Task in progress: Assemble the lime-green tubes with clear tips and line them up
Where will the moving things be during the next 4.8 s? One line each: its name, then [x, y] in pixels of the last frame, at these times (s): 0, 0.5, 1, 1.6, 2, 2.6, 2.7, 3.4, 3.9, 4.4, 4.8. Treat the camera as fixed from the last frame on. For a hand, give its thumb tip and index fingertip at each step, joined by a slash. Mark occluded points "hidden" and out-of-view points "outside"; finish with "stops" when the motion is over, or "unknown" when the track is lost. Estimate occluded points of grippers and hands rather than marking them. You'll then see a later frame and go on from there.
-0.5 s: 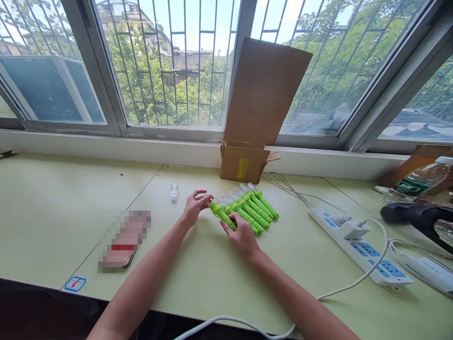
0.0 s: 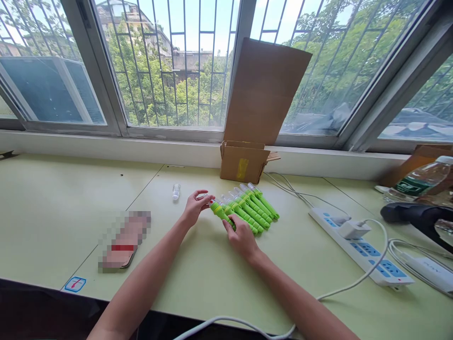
small clear plastic tip cap: [176, 193] [176, 193] [176, 193] [176, 193] [176, 193] [183, 189] stops
left hand: [212, 197]/[208, 192] [213, 198]/[210, 193] [213, 199]/[211, 194] [208, 192]/[209, 195] [194, 193]/[193, 191] [186, 199]/[187, 195] [185, 199]/[188, 195] [187, 198]/[190, 194] stops

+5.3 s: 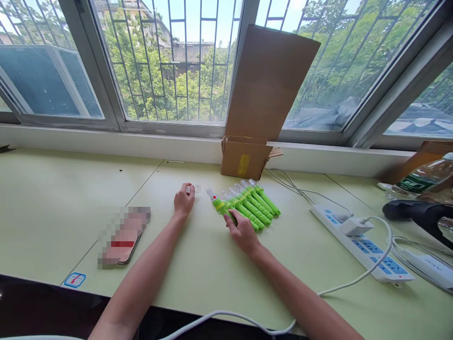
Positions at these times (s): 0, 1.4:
small clear plastic tip cap: [194, 189] [205, 199]
left hand: [193, 188]/[193, 187] [211, 193]/[208, 195]

